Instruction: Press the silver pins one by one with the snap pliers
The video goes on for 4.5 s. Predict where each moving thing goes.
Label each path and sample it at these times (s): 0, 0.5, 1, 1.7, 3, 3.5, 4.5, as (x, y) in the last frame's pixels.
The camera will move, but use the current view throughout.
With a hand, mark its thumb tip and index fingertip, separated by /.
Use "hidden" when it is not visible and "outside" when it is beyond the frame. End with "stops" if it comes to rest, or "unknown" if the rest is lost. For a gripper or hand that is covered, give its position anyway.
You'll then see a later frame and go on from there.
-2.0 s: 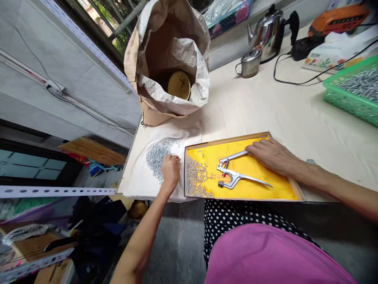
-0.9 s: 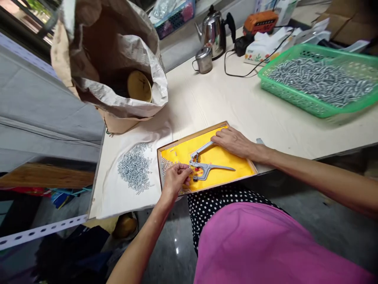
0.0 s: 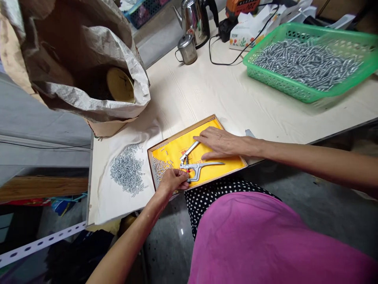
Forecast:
small silver pin: hidden hidden hidden hidden (148, 159) (193, 170) (193, 176)
left hand: (192, 175)/(188, 178) (191, 176)/(188, 180) (204, 164)/(201, 150) (195, 167)/(191, 150) (150, 161)/(151, 161) (195, 170)/(192, 176) (195, 176)/(191, 182)
right hand: (202, 157)/(197, 142) (206, 166)/(195, 147) (203, 164)/(197, 150) (193, 159)/(195, 150) (206, 139)/(211, 140) (207, 138)/(212, 139) (208, 141)/(207, 141)

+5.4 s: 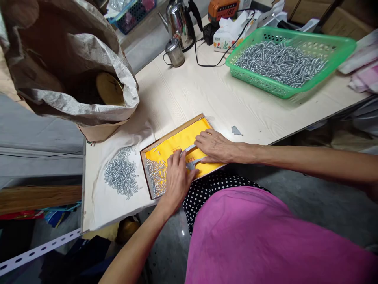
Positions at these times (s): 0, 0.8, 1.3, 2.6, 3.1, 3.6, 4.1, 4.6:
silver snap pliers: (191, 160) (190, 158) (184, 162) (190, 155) stops
left hand: (194, 167)/(188, 155) (191, 158)/(186, 145) (183, 169)/(177, 183) (179, 162)/(179, 166) (184, 164)/(183, 172) (189, 165)/(181, 175) stops
right hand: (199, 160)/(199, 149) (192, 156)/(191, 151) (191, 155)/(193, 158) (200, 149)/(201, 152) (200, 150)/(200, 152) (201, 150)/(200, 152) (199, 154)/(197, 149) (197, 155)/(192, 138)

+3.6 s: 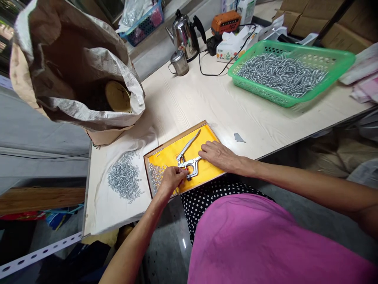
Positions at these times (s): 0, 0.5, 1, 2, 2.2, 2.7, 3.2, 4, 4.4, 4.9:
small silver pin: hidden hidden hidden hidden hidden hidden hidden (163, 172) (187, 176) (186, 178)
left hand: (191, 170)/(184, 180) (194, 171)/(185, 180) (193, 172)/(185, 182) (199, 162)/(199, 160) (198, 162)/(195, 153) (188, 176)/(184, 186) (140, 168)/(140, 171) (159, 172)/(161, 173) (187, 174)/(187, 178) (188, 175)/(185, 183)
right hand: (203, 155)/(202, 158) (202, 160)/(200, 155) (199, 161)/(195, 144) (200, 159)/(201, 157) (200, 162)/(196, 153) (201, 160)/(202, 162) (202, 161)/(203, 165) (200, 161)/(202, 162) stops

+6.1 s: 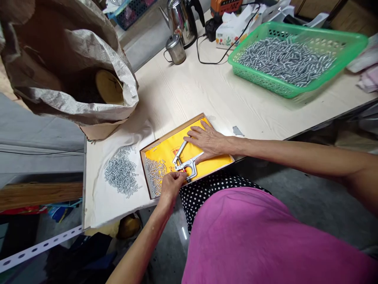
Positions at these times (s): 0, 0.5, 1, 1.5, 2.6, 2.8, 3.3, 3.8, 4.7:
silver snap pliers: (191, 162) (192, 161) (191, 161) (190, 162) (188, 161) (180, 161) (181, 149) (189, 159) (190, 158)
left hand: (190, 172)/(186, 180) (192, 171)/(187, 180) (192, 172)/(187, 180) (192, 168)/(186, 161) (172, 159)/(168, 151) (151, 166)/(153, 164) (175, 174)/(176, 175) (131, 155)/(134, 157) (169, 168)/(172, 170)
right hand: (193, 161)/(185, 140) (191, 134)/(193, 137) (194, 153)/(187, 139) (201, 160)/(198, 147) (199, 157)/(198, 156) (190, 159)/(193, 158) (191, 149)/(195, 149) (198, 159)/(202, 159) (198, 155)/(201, 156)

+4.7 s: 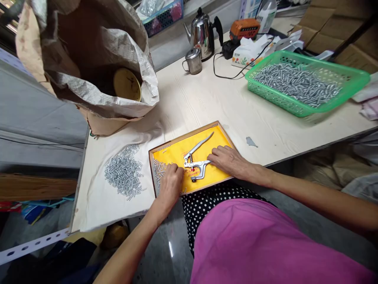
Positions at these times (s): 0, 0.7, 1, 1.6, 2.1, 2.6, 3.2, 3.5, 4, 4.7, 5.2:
left hand: (179, 171)/(181, 174) (188, 172)/(190, 174) (196, 170)/(191, 176) (198, 172)/(193, 176) (199, 173)/(193, 178) (198, 177)/(195, 182) (208, 175)/(202, 158) (208, 167)/(205, 165) (190, 160)/(186, 152) (137, 163)/(141, 163) (167, 166)/(166, 169)
right hand: (210, 161)/(212, 162) (212, 160)/(211, 162) (213, 161)/(210, 163) (212, 161)/(210, 163) (213, 162)/(211, 165) (210, 169)/(202, 148) (210, 166)/(208, 155) (208, 166)/(210, 160) (204, 165)/(205, 163) stops

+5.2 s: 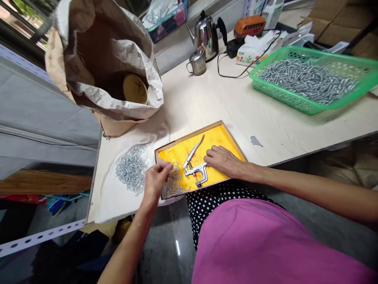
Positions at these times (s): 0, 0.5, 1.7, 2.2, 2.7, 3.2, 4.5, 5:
silver snap pliers: (199, 166) (198, 164) (205, 165) (206, 166) (205, 166) (206, 166) (209, 161) (202, 162)
small silver pin: (172, 165) (197, 173) (198, 175) (200, 178) (200, 178) (200, 178) hidden hidden
left hand: (172, 164)/(170, 167) (194, 177)/(196, 176) (202, 172)/(196, 181) (204, 176)/(196, 184) (207, 176)/(199, 184) (205, 176)/(199, 184) (211, 168)/(214, 165) (209, 174)/(215, 171)
right hand: (206, 163)/(208, 162) (206, 162)/(206, 164) (213, 161)/(214, 165) (211, 168)/(208, 157) (202, 140)/(204, 143) (212, 164)/(203, 145) (216, 163)/(215, 155) (212, 145)/(214, 148)

